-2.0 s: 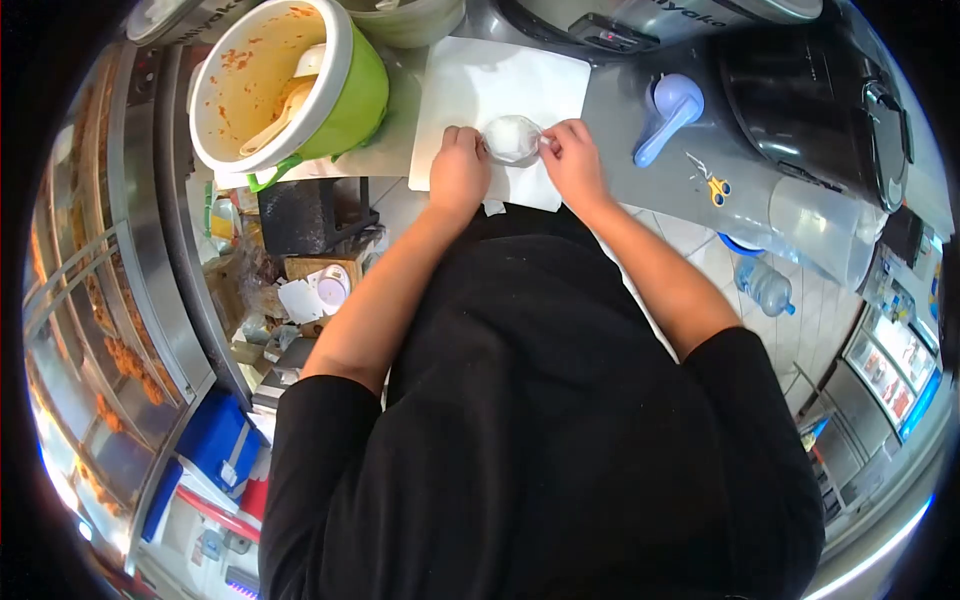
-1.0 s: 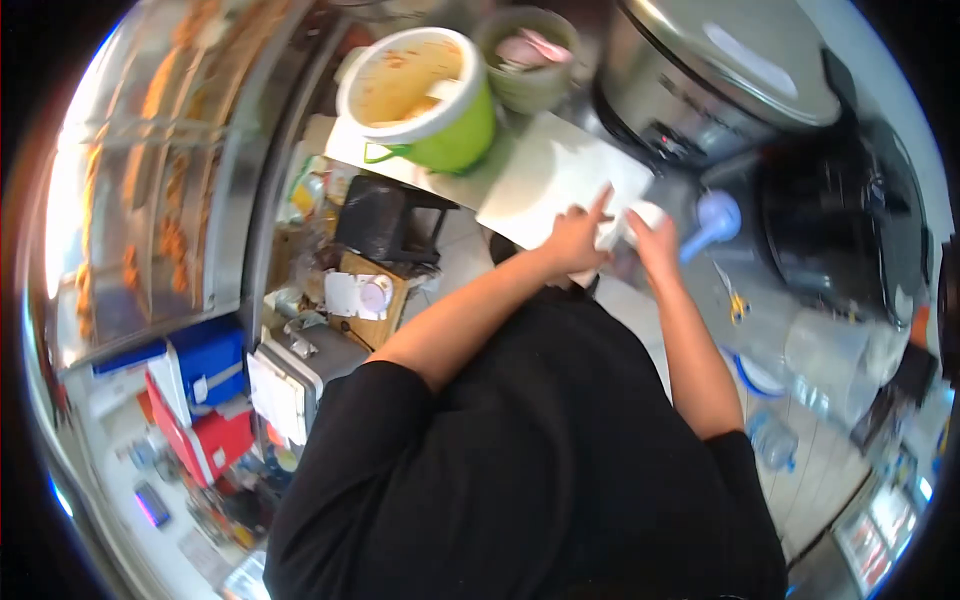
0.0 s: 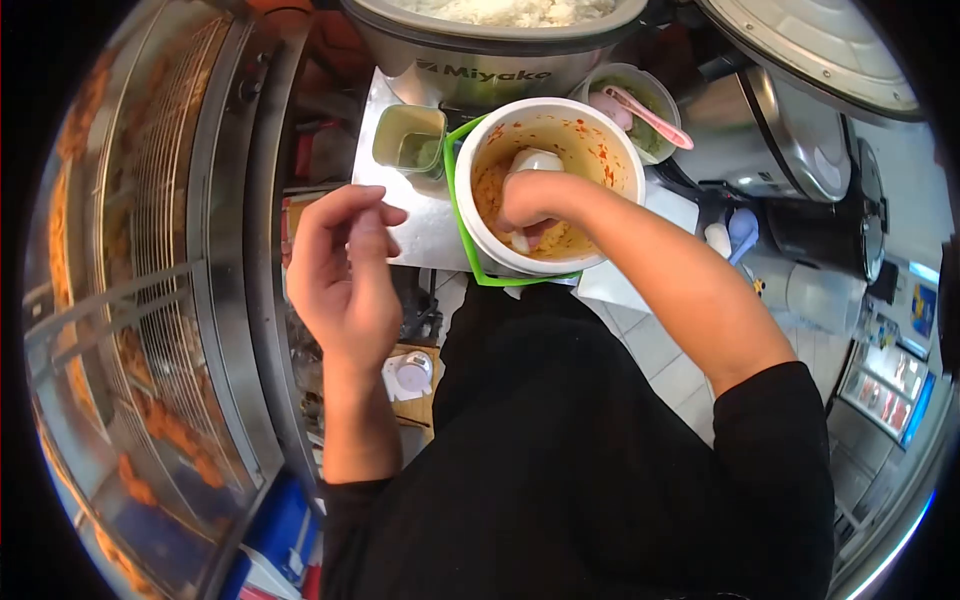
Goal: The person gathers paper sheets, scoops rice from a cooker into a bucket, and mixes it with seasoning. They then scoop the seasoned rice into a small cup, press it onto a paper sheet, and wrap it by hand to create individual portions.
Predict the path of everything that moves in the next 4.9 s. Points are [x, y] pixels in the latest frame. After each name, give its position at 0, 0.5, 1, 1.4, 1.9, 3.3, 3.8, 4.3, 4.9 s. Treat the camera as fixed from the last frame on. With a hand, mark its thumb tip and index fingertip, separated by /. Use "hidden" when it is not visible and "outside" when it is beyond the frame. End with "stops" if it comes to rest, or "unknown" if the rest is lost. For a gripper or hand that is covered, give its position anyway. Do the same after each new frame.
cream plastic rice paddle: [521, 237] [676, 199] [746, 328] [755, 305] [576, 223] [543, 181] [538, 204] [577, 167] [529, 196]
small cream cup: [537, 163] [554, 167] [529, 175] [527, 179] [346, 166] [445, 224] [446, 222] stops
green bucket with white rim: [547, 187] [547, 187] [547, 187] [547, 187] [547, 187] [569, 180] stops
left hand: [365, 213]/[373, 189] [547, 171]/[555, 160] [541, 196]/[552, 165] [540, 188]/[538, 168] [354, 217]/[340, 139] [398, 215]/[433, 181] [403, 212]/[438, 178] [407, 208]/[442, 178] [412, 211]/[444, 182]
right hand: [512, 216]/[526, 226] [694, 269]/[694, 240] [731, 366]/[732, 340] [734, 342]/[736, 320] [620, 229]/[618, 232] [566, 210]/[569, 212] [563, 208]/[566, 214] [595, 166]/[593, 170] [543, 201]/[557, 212]

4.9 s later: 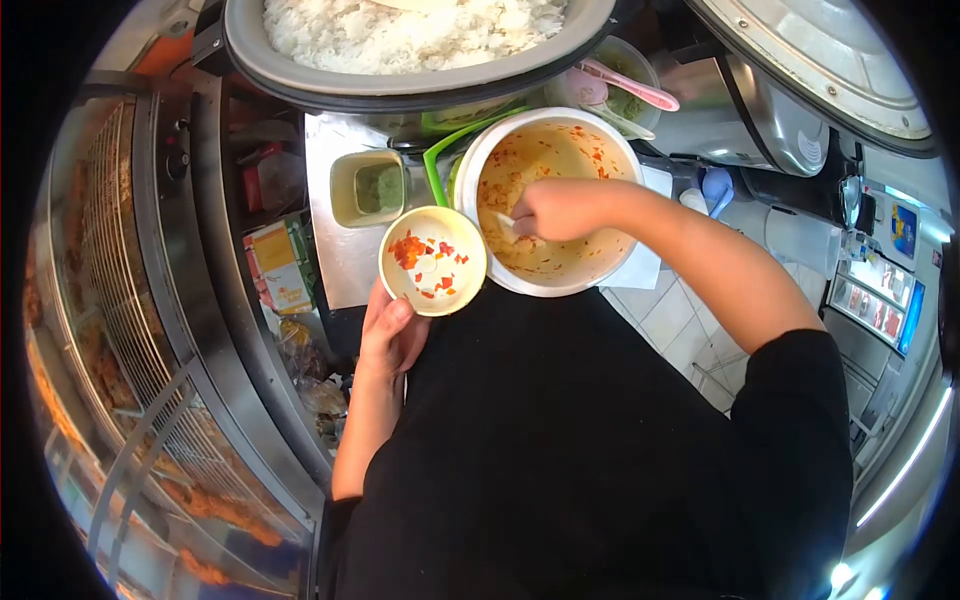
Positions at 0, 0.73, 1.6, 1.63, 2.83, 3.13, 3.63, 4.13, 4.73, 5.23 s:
cream plastic rice paddle: [507, 226] [612, 212] [509, 165] [500, 169] [563, 220] [623, 218] [548, 217] [498, 218] [592, 184] [578, 179]
small cream cup: [432, 261] [565, 247] [418, 265] [422, 268] [579, 240] [579, 236] [405, 263] [416, 273] [509, 254] [575, 217]
left hand: [402, 305]/[418, 240] [587, 274]/[545, 197] [354, 280]/[398, 230] [357, 282]/[400, 231] [572, 212]/[577, 194] [540, 204]/[576, 186] [325, 264]/[388, 218] [346, 278]/[401, 231] [459, 250]/[479, 202] [532, 175]/[571, 166]
right hand: [523, 230]/[537, 234] [698, 305]/[683, 290] [550, 192]/[553, 194] [547, 196]/[550, 197] [623, 336]/[629, 297] [709, 322]/[702, 300] [572, 230]/[572, 228] [512, 224]/[517, 221] [657, 257]/[643, 235] [664, 296]/[672, 250]

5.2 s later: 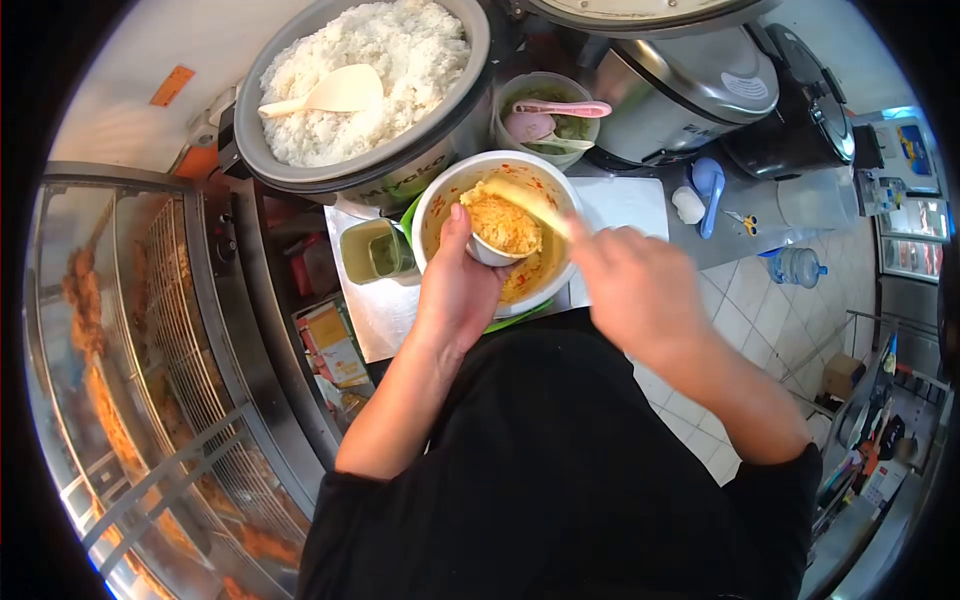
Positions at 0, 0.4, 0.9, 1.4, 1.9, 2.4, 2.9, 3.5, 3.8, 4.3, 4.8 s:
cream plastic rice paddle: [525, 202] [507, 243] [531, 234] [448, 235] stops
small cream cup: [501, 228] [463, 240] [452, 267] [507, 374] [624, 234] [643, 231] hidden hidden hidden hidden hidden
paper sheet with seasoned rice portion: [621, 214] [621, 214] [621, 214] [621, 214] [621, 214] [621, 214] [621, 214] [620, 235] [618, 234] [627, 242] [617, 247]
left hand: [447, 203]/[491, 189] [422, 221]/[456, 200] [396, 259]/[438, 234] [443, 377]/[509, 324] [644, 250]/[644, 222] [645, 250]/[633, 207] [468, 321]/[421, 338] [603, 305]/[598, 290] [604, 265]/[603, 259] [620, 302]/[627, 289] [597, 250]/[588, 257]
right hand: [594, 270]/[582, 225] [539, 262]/[542, 258] [556, 235]/[568, 260] [696, 162]/[680, 150] [755, 316]/[749, 312] [766, 309]/[761, 305] [673, 296]/[672, 283] [646, 261]/[648, 263] [651, 266]/[650, 258] [686, 273]/[679, 267] [652, 226]/[654, 223]

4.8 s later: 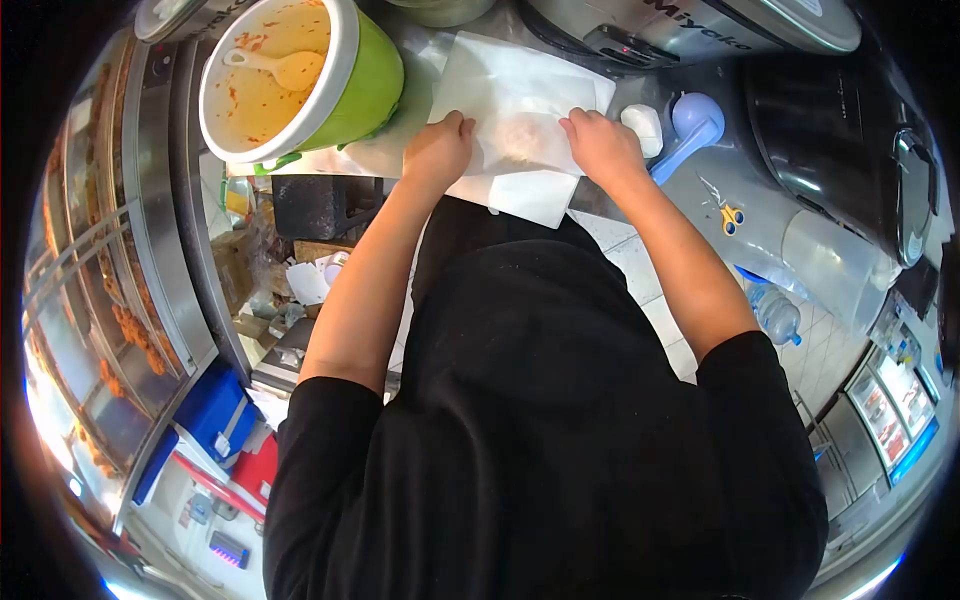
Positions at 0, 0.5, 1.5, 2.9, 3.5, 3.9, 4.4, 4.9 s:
paper sheet with seasoned rice portion: [521, 136] [517, 135] [510, 148] [524, 158] [528, 146] [419, 178] [245, 126] [245, 123]
left hand: [470, 125]/[459, 129] [477, 101]/[475, 78] [502, 180]/[509, 145] [504, 176]/[499, 150] [527, 145]/[528, 127] [439, 181]/[426, 162] [253, 126]/[233, 127] [275, 142]/[267, 108]
right hand: [565, 128]/[576, 127] [558, 98]/[549, 75] [545, 142]/[521, 129] [549, 202]/[558, 162] [569, 154]/[547, 136] [498, 180]/[491, 142] outside [198, 83]/[196, 62]

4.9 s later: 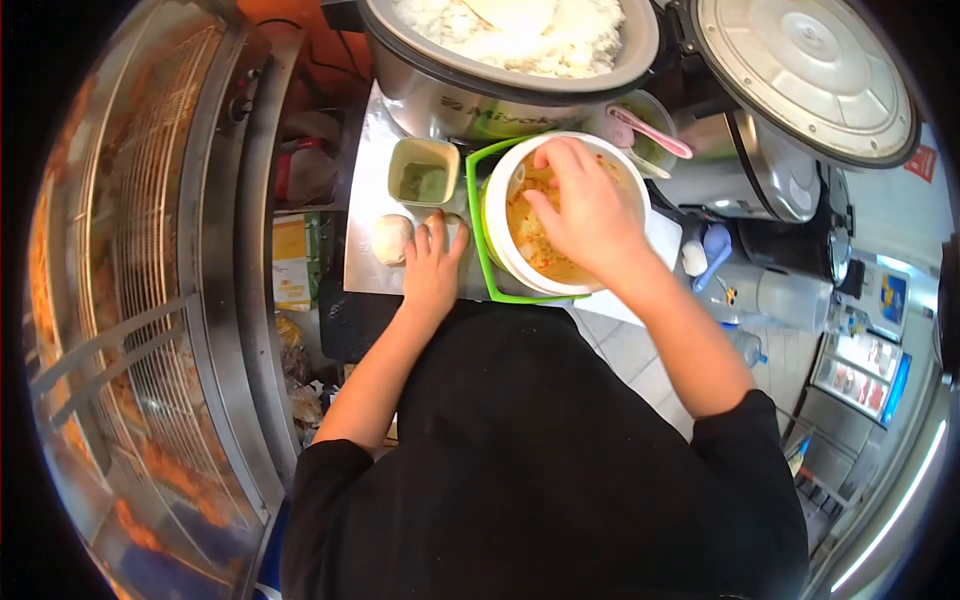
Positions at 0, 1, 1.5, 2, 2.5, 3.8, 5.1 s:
cream plastic rice paddle: [518, 180] [522, 208] [542, 205] [552, 226] [543, 232] [571, 194] [542, 236]
small cream cup: [446, 232] [384, 250] [386, 254] [402, 249] [408, 241] [430, 233] [453, 222]
green bucket with white rim: [566, 214] [566, 214] [565, 215] [565, 215] [569, 220] [585, 220] [578, 234]
left hand: [451, 264]/[458, 226] [400, 265]/[378, 212] [367, 261]/[382, 213] [392, 250]/[400, 212] [400, 239]/[407, 205] [427, 235]/[437, 194] [418, 213]/[464, 195]
right hand: [537, 194]/[546, 169] [560, 212]/[560, 205] [585, 214]/[585, 213] [580, 219]/[584, 225] [571, 223]/[575, 229] [599, 209]/[599, 217] [575, 241]/[572, 242]

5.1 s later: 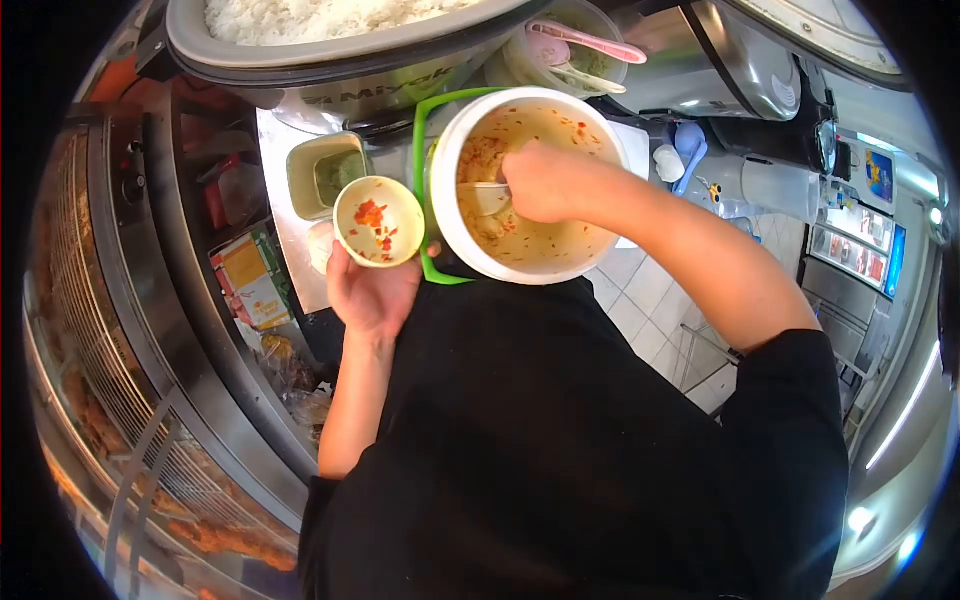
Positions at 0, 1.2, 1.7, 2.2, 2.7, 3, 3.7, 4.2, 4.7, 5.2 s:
cream plastic rice paddle: [487, 196] [486, 246] [498, 194] [497, 181] [476, 203] [482, 156] [500, 219] [618, 213] [697, 170] hidden
small cream cup: [378, 222] [375, 234] [378, 234] [378, 234] [379, 237] [380, 236] [361, 241] [503, 245] [548, 176] [402, 186]
green bucket with white rim: [528, 186] [510, 186] [508, 183] [513, 183] [516, 181] [513, 182] [504, 180] stops
left hand: [328, 242]/[377, 193] [337, 263]/[359, 209] [334, 261]/[361, 213] [337, 254]/[362, 209] [345, 258]/[369, 207] [346, 261]/[368, 211] [320, 273]/[345, 216] [499, 260]/[465, 179] [507, 130]/[552, 137] [277, 205]/[384, 120]
right hand: [527, 195]/[524, 194] [543, 270]/[548, 269] [551, 196]/[549, 196] [540, 184]/[543, 188] [506, 195]/[505, 195] [530, 178]/[538, 181] [534, 211]/[559, 226] [683, 220]/[707, 251] [760, 184]/[751, 194] [524, 179]/[528, 180]

